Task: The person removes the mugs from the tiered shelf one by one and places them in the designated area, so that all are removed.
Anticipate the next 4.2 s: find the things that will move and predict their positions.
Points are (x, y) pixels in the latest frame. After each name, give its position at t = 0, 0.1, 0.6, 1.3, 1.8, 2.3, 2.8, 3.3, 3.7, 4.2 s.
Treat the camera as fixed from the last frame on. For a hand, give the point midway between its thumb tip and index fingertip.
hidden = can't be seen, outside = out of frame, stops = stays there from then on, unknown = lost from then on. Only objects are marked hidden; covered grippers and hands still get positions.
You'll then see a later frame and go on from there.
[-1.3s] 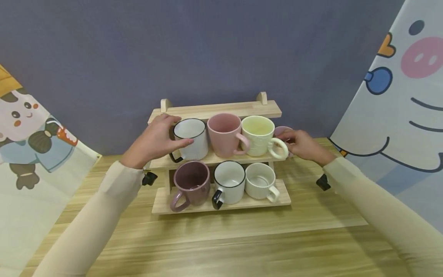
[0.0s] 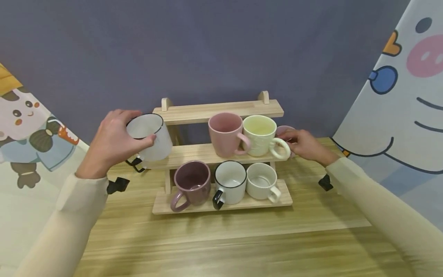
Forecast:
white mug with black rim and handle: (150, 137) (139, 141) (128, 169) (141, 173) (139, 172) (144, 172) stops
left hand: (148, 126) (137, 129) (126, 161) (143, 166) (139, 166) (139, 158) (155, 149) (205, 123) (232, 127) (230, 128)

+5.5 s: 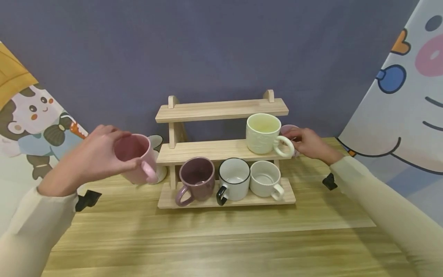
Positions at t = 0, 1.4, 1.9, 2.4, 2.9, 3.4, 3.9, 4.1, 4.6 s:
large rose pink mug: (136, 158) (134, 202) (138, 195) (139, 190) (140, 186) (143, 188) stops
left hand: (135, 151) (132, 197) (132, 192) (132, 188) (132, 185) (147, 164) (163, 154) stops
right hand: (288, 140) (285, 142) (286, 142) (286, 141) (286, 141) (286, 141) (287, 141) (287, 139) (273, 121)

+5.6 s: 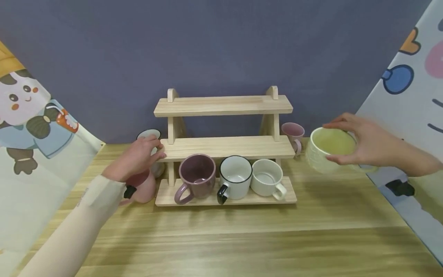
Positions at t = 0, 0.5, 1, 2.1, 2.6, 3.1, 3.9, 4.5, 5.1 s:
pale yellow mug: (330, 149) (305, 165) (298, 160) (304, 153) stops
small cream mug: (267, 177) (267, 177) (267, 177) (267, 177) (267, 177) (266, 177) (294, 183) (315, 179) (314, 179)
right hand: (328, 144) (305, 161) (296, 154) (309, 147) (293, 160) (274, 175) (297, 180) (320, 177) (319, 176)

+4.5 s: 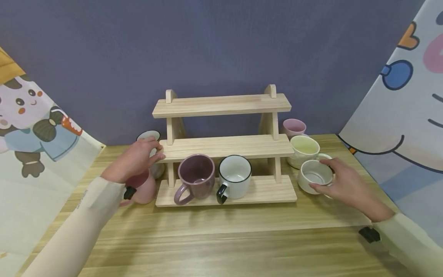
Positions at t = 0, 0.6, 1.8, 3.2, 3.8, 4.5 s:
white mug with black rim and handle: (235, 176) (235, 176) (235, 176) (234, 176) (251, 181) (326, 202)
right hand: (320, 175) (319, 175) (312, 159) (230, 170) (249, 176) (324, 199)

